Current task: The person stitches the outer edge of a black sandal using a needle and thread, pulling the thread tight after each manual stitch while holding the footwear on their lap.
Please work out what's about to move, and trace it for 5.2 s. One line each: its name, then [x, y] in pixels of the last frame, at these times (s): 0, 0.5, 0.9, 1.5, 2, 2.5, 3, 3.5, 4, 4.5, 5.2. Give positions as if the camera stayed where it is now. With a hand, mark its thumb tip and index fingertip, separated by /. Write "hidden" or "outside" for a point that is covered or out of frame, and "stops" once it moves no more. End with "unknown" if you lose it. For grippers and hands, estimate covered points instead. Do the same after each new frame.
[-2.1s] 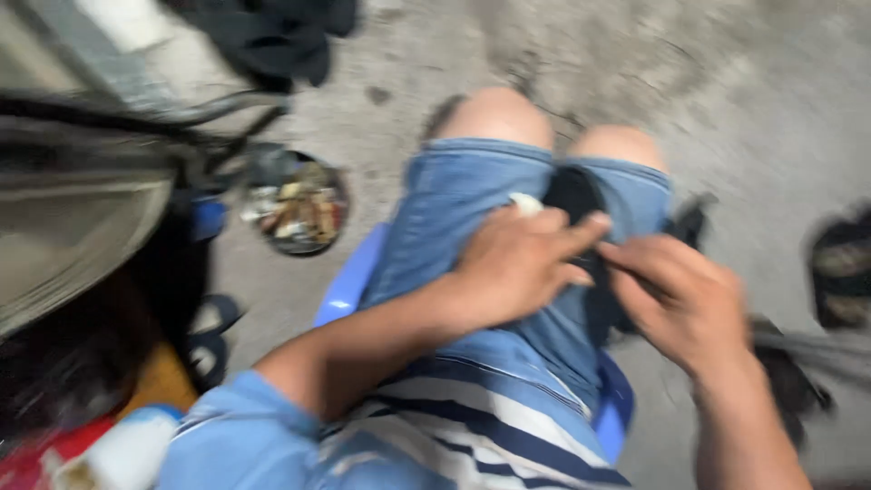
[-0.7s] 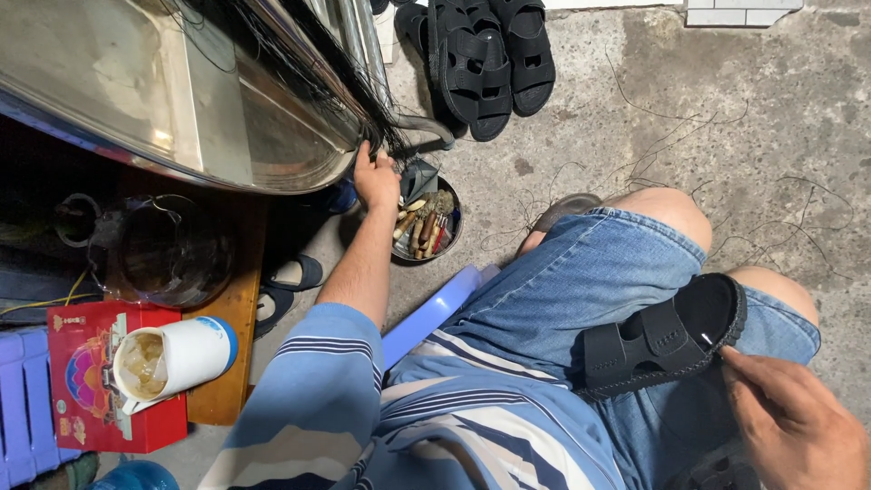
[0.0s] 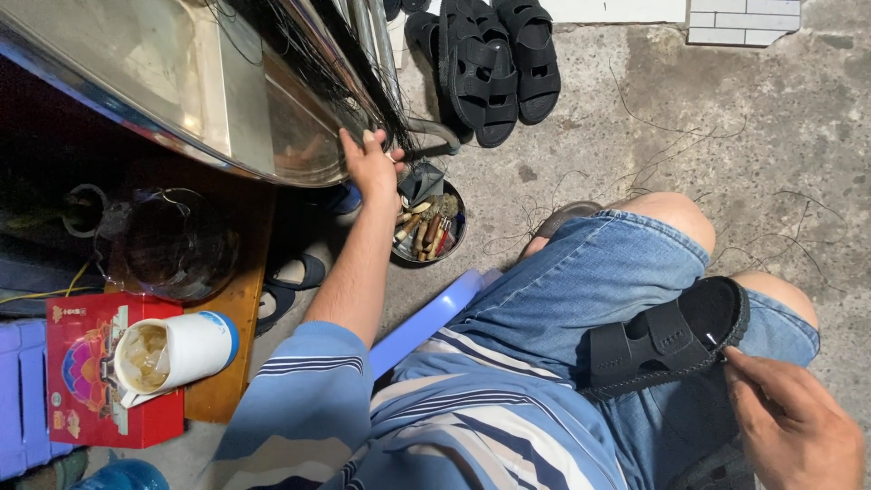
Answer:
black sandal: [664, 339] [665, 342] [660, 341] [766, 411] [766, 411] [766, 411] [766, 411] [766, 411] [766, 411] [766, 411] [695, 359]
wooden-handled stitching awl: [731, 354] [729, 359] [729, 355] [791, 414] [791, 414] [791, 414] [791, 414] [791, 414] [791, 414] [791, 414] [744, 376]
length of black thread: hidden [372, 137] [435, 187] [571, 296] [759, 448] outside outside [642, 339] [684, 432] [671, 439] [688, 326]
left hand: [367, 135]/[340, 132] [355, 128]/[355, 126] [498, 224]/[494, 224] [618, 408]/[588, 409] [575, 305]/[576, 302] [419, 231]/[410, 209] outside [512, 190]/[515, 202] [646, 455]/[691, 416] [627, 429]/[627, 429] [677, 326]/[684, 308]
right hand: [732, 372]/[729, 353] [732, 374]/[729, 356] [731, 380]/[724, 358] [650, 405]/[638, 387] outside outside outside outside [668, 455]/[661, 445] [712, 458]/[703, 452] [738, 396]/[752, 364]

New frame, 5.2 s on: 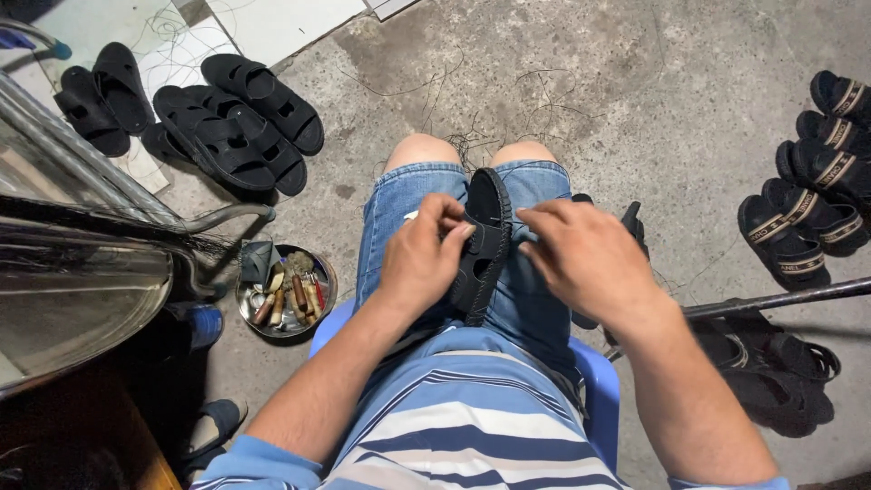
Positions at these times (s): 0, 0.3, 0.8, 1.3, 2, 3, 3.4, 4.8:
wooden-handled stitching awl: [528, 229] [517, 224] [561, 219] [614, 214] hidden [589, 223] [577, 214] hidden
length of black thread: [471, 225] [490, 219] [537, 214] [534, 217] [524, 222] [519, 231] [505, 242] [429, 254]
left hand: [465, 231]/[459, 215] [483, 227]/[475, 209] [488, 239]/[486, 225] [425, 204]/[427, 191] [482, 239]/[490, 246] [436, 258]/[453, 247] [427, 259]/[442, 236] [405, 247]/[401, 260]
right hand: [525, 247]/[519, 218] [524, 234]/[510, 215] [555, 255]/[527, 230] [657, 249]/[611, 213] [553, 279]/[495, 261] [555, 233]/[543, 205] [549, 239]/[535, 167] [457, 253]/[443, 228]

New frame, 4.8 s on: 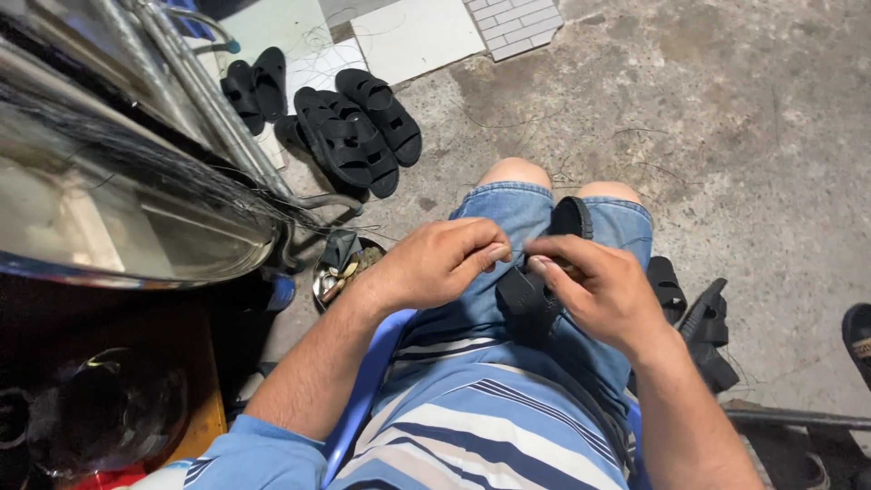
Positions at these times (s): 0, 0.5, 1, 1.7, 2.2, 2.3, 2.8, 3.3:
wooden-handled stitching awl: hidden hidden hidden [630, 235] [782, 233] [791, 241] [793, 250] [795, 260]
length of black thread: [520, 259] [596, 227] [595, 261] [537, 216] [607, 203] [609, 208] [623, 209] [618, 235]
left hand: [503, 245]/[495, 258] [410, 219]/[403, 233] [413, 214]/[420, 234] [484, 225]/[492, 245] [446, 207]/[461, 218] [445, 207]/[457, 218] [435, 206]/[449, 216] [446, 224]/[456, 237]

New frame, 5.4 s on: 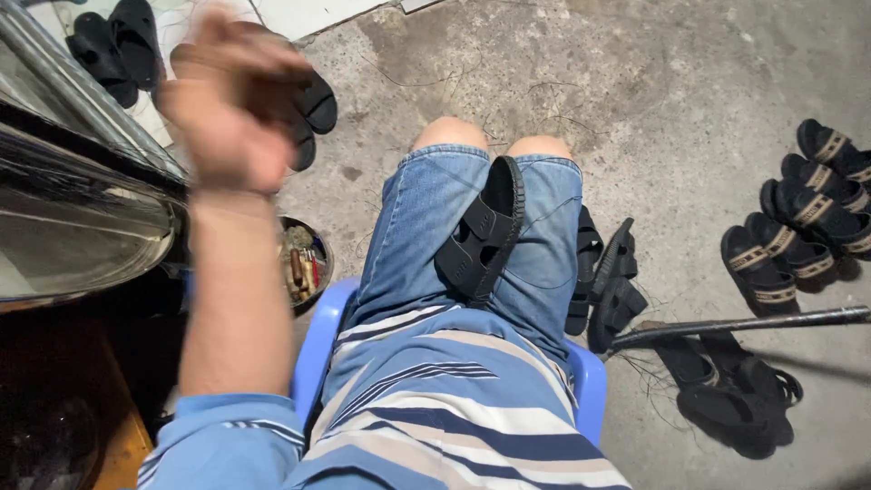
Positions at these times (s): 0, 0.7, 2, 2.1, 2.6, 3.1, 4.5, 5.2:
black sandal: [483, 231] [492, 210] [503, 208] [504, 211] [506, 211] [509, 192] [505, 201] [507, 186]
length of black thread: [544, 218] hidden [397, 222] [397, 222] [397, 222] [397, 222] [505, 220] [518, 212]
left hand: [206, 26]/[243, 43] [489, 257]/[495, 174] [515, 228]/[520, 184] [515, 230]/[520, 186] [519, 229]/[523, 186] [530, 222]/[528, 185] [499, 213]/[497, 213] [513, 204]/[534, 193]
right hand: [804, 240]/[804, 228] [508, 179]/[511, 130] [563, 226]/[540, 207] [563, 225]/[538, 206] [565, 219]/[535, 203] [558, 218]/[540, 204] [547, 204]/[534, 198] [543, 212]/[532, 202]

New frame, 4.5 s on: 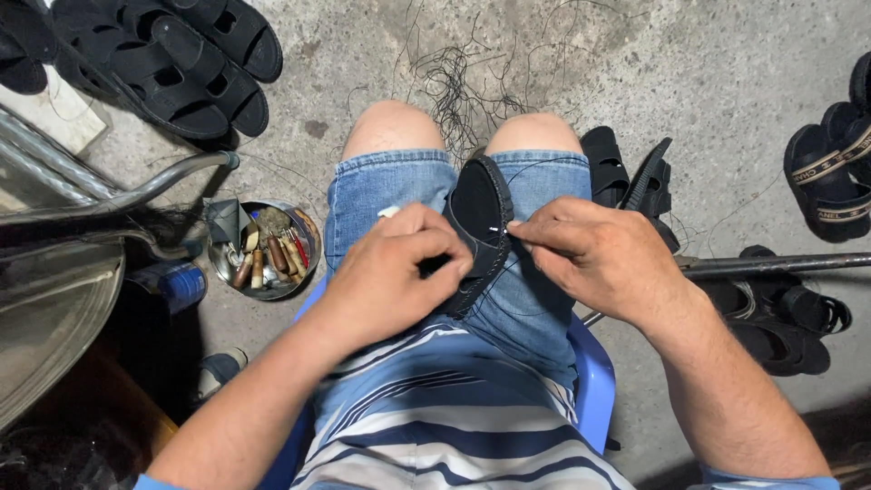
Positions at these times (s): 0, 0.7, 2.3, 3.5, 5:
black sandal: [476, 234] [476, 218] [463, 250] [469, 229] [468, 203]
wooden-handled stitching awl: [514, 231] hidden hidden [559, 233] [510, 220]
length of black thread: [483, 242] [497, 238] [535, 250] [516, 187] [367, 232]
left hand: [464, 267]/[463, 262] [482, 256]/[511, 232] [436, 268]/[441, 265] [486, 274]/[478, 212] [501, 238]/[502, 232]
right hand: [531, 243]/[513, 232] [526, 253]/[511, 238] outside [515, 244]/[516, 247] [529, 234]/[510, 221]

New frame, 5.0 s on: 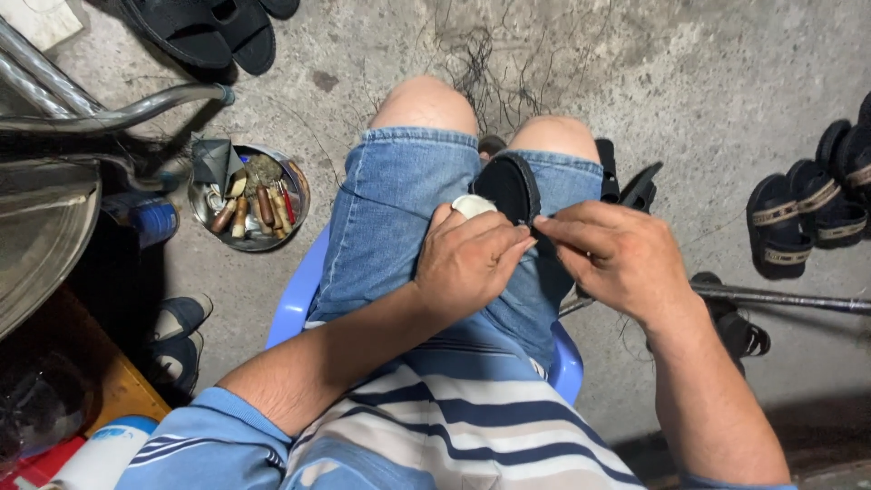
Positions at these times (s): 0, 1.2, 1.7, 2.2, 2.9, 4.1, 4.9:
black sandal: [504, 204] [505, 237] [499, 234] [492, 236] [514, 238] [479, 240] [509, 207]
wooden-handled stitching awl: [539, 227] [617, 258] [585, 261] [817, 242] [581, 232] [561, 241] [546, 221]
length of black thread: [395, 211] [554, 222] [532, 256] [577, 218] [547, 198] [433, 210] [393, 201]
left hand: [529, 243]/[530, 237] [506, 226]/[537, 221] [484, 256]/[506, 204] [488, 225]/[490, 204] [490, 300]/[506, 311] [341, 178]/[374, 150] [529, 238]/[534, 232]
right hand: [554, 243]/[539, 228] [580, 278]/[572, 213] [551, 254]/[532, 257] [610, 217]/[615, 194] [543, 229]/[542, 221] [581, 264]/[555, 237] [570, 244]/[547, 224]

